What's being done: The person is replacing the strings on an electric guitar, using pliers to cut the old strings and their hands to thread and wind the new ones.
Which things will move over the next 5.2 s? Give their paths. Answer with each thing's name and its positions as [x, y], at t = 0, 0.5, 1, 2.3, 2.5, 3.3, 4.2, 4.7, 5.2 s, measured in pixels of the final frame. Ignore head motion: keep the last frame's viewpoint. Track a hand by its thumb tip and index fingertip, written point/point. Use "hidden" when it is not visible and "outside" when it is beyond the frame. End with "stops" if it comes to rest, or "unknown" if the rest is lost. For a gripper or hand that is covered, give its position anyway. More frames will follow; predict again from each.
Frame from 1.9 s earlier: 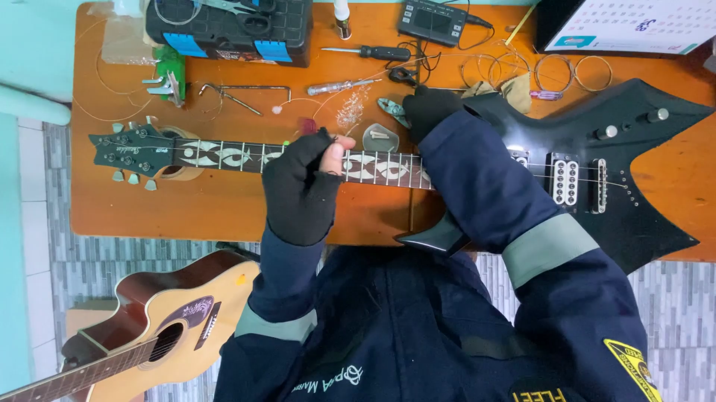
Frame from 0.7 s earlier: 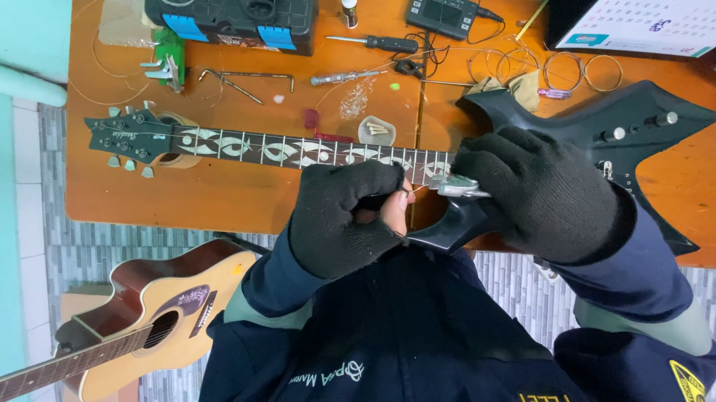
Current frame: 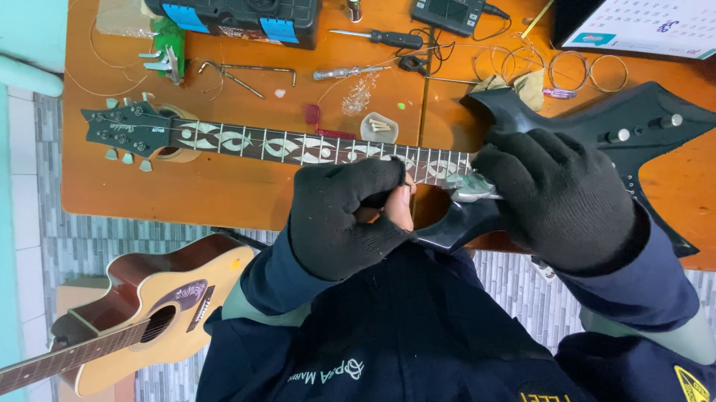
metal slip-joint pliers: [474, 188] [471, 187] [469, 187] [485, 191] [472, 181] [496, 188] [466, 207] [483, 209] [505, 213]
loose thin guitar string: [418, 184] [422, 186] [426, 193] [437, 199] [439, 195] [435, 197] [436, 218] [433, 203] [426, 196]
left hand: [410, 195]/[407, 185] [414, 198]/[411, 184] [421, 210]/[417, 188] [426, 218]/[418, 208] [422, 198]/[427, 198] [427, 185]/[443, 193] [429, 218]/[432, 189] [416, 200]/[428, 190] [385, 183]/[402, 190]
right hand: [458, 220]/[481, 163] [461, 210]/[481, 164] [472, 205]/[473, 165] [453, 229]/[492, 156] [458, 190]/[472, 164] [445, 186]/[442, 165] [470, 244]/[456, 192] [479, 246]/[485, 209] [523, 227]/[489, 203]

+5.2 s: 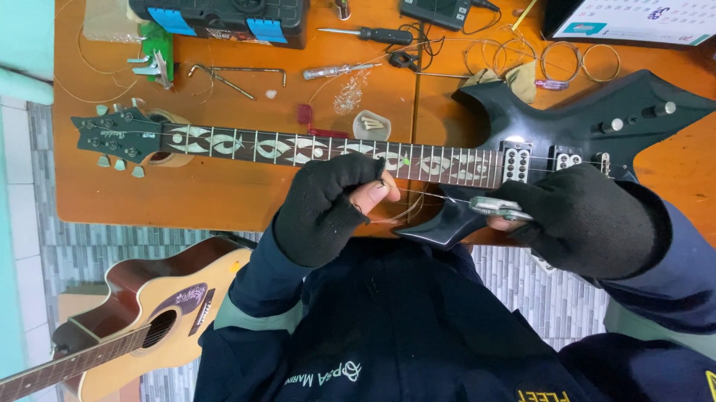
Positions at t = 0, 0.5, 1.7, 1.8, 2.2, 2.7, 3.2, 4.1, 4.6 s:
metal slip-joint pliers: [501, 209] [522, 206] [562, 189] [562, 190] [560, 193] [559, 197] [554, 190] [482, 138] [398, 107]
loose thin guitar string: [421, 194] [418, 188] [409, 161] [407, 160] [403, 159] [411, 201] [424, 131] [389, 162] [378, 241]
left hand: [378, 183]/[396, 190] [363, 176]/[382, 186] [346, 142]/[364, 138] [343, 142]/[362, 140] [329, 139]/[344, 140] [304, 136]/[306, 119] [293, 123]/[304, 112] [368, 116]/[381, 103] [354, 132]/[374, 123]
right hand: [519, 222]/[485, 200] [515, 223]/[491, 190] [549, 219]/[541, 187] [545, 216]/[537, 188] [545, 220]/[533, 189] [546, 221]/[541, 199] [544, 213]/[543, 181] [489, 136]/[467, 100] [411, 115]/[418, 99]

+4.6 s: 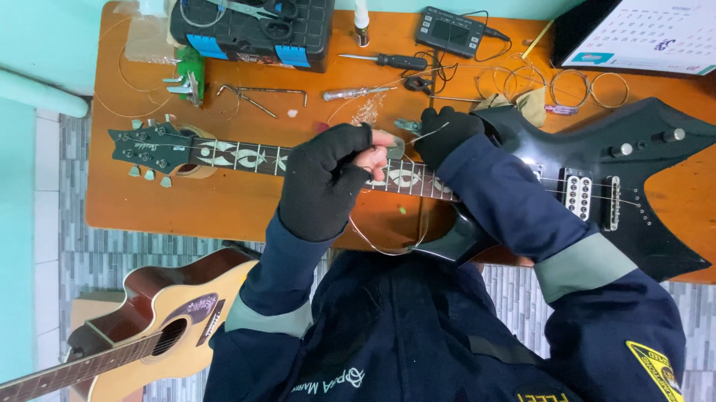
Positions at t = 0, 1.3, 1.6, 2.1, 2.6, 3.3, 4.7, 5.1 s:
loose thin guitar string: [392, 252] [402, 252] [417, 256] [421, 257] [438, 191] [432, 229] [454, 216] [452, 214]
left hand: [372, 149]/[391, 142] [382, 158]/[397, 140] [409, 173]/[418, 160] [428, 188]/[428, 178] [434, 198]/[424, 192] [421, 186]/[413, 186] [442, 208]/[441, 199] [441, 202]/[441, 186]
right hand: [423, 135]/[431, 120] [469, 99]/[470, 104] [435, 178]/[463, 153] [445, 192]/[465, 182] [441, 197]/[456, 204] [466, 164]/[474, 183] [458, 213]/[482, 190] [455, 215]/[470, 191]

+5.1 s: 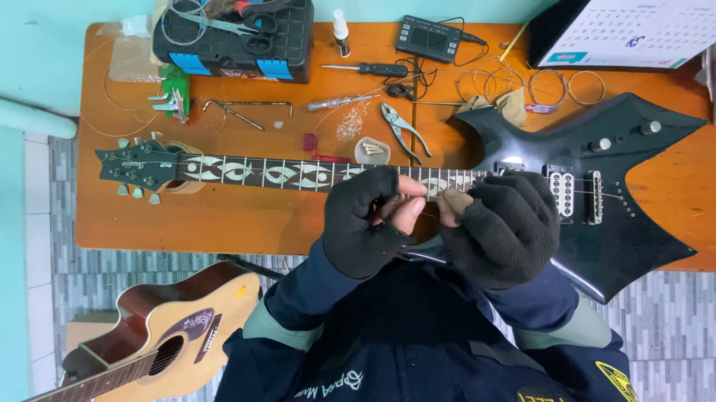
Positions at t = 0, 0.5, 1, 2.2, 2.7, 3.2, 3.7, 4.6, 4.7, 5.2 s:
loose thin guitar string: [431, 212] [432, 202] [438, 214] [433, 246] [441, 221] [435, 245] [445, 211] [384, 181] [377, 172] [404, 176]
left hand: [420, 201]/[419, 186] [426, 202]/[427, 188] [430, 218]/[433, 203] [412, 184]/[416, 183] [432, 198]/[436, 189] [432, 205]/[431, 203] [426, 202]/[433, 188] [352, 124]/[374, 139] [337, 125]/[364, 129] [366, 121]/[380, 129]
right hand: [431, 213]/[446, 189] [442, 203]/[449, 196] [434, 217]/[445, 209] [444, 193]/[456, 188] [454, 198]/[454, 196] [457, 224]/[450, 215] [448, 202]/[468, 200] [391, 220]/[389, 189] [400, 208]/[392, 200] [409, 183]/[400, 149]

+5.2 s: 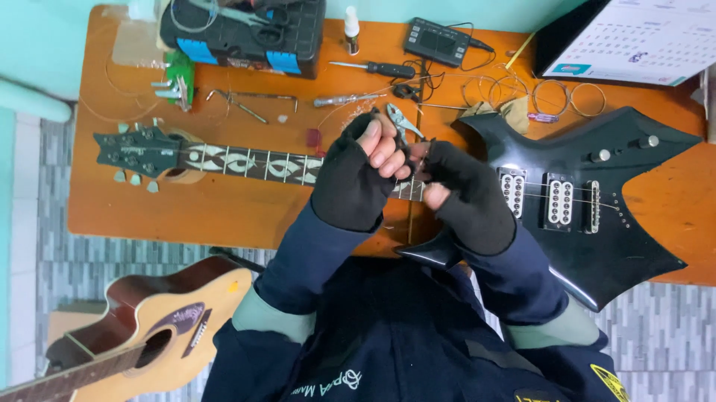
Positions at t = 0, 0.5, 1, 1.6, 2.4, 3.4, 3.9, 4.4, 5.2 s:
loose thin guitar string: [412, 179] [424, 189] [423, 164] [429, 193] [442, 173] [417, 176] [425, 198] [424, 168] [415, 186]
left hand: [376, 122]/[390, 131] [374, 125]/[388, 131] [390, 145]/[403, 158] [424, 208]/[413, 229] [410, 180]/[417, 203] [407, 164]/[426, 169] [374, 176]/[373, 192] [389, 171]/[383, 189] [387, 160]/[392, 171]
right hand: [416, 186]/[409, 152] [450, 158]/[439, 159] [452, 153]/[446, 153] [430, 174]/[423, 174] [467, 181]/[464, 168] [419, 187]/[426, 179] [452, 200]/[461, 182] [439, 164]/[427, 178] [443, 151]/[430, 158]

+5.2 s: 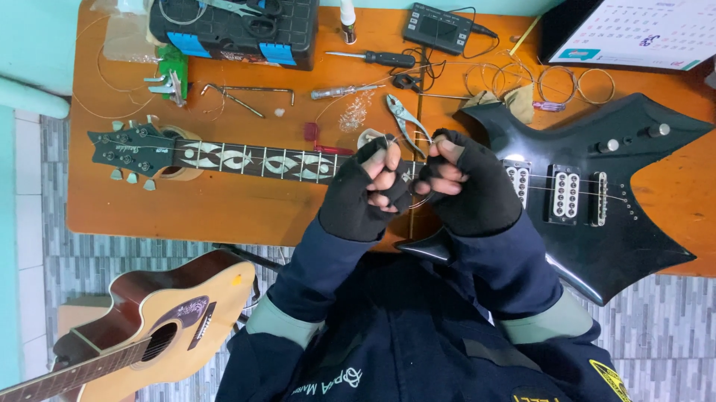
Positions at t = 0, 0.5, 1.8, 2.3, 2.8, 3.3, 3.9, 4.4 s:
loose thin guitar string: [414, 179] [389, 197] [439, 154] [424, 175] [414, 200] [424, 177] [428, 186] [433, 179]
left hand: [384, 152]/[389, 164] [347, 136]/[350, 146] [395, 165]/[400, 141] [403, 169]/[385, 169] [411, 194]/[387, 153] [178, 134]/[149, 127] [437, 196]/[446, 134] [423, 177]/[438, 173]
right hand: [443, 142]/[429, 149] [396, 195]/[390, 195] [443, 145]/[429, 156] [433, 161]/[418, 178] [421, 175]/[411, 197] [430, 164]/[418, 176] [435, 170]/[427, 190] [442, 155]/[434, 174]

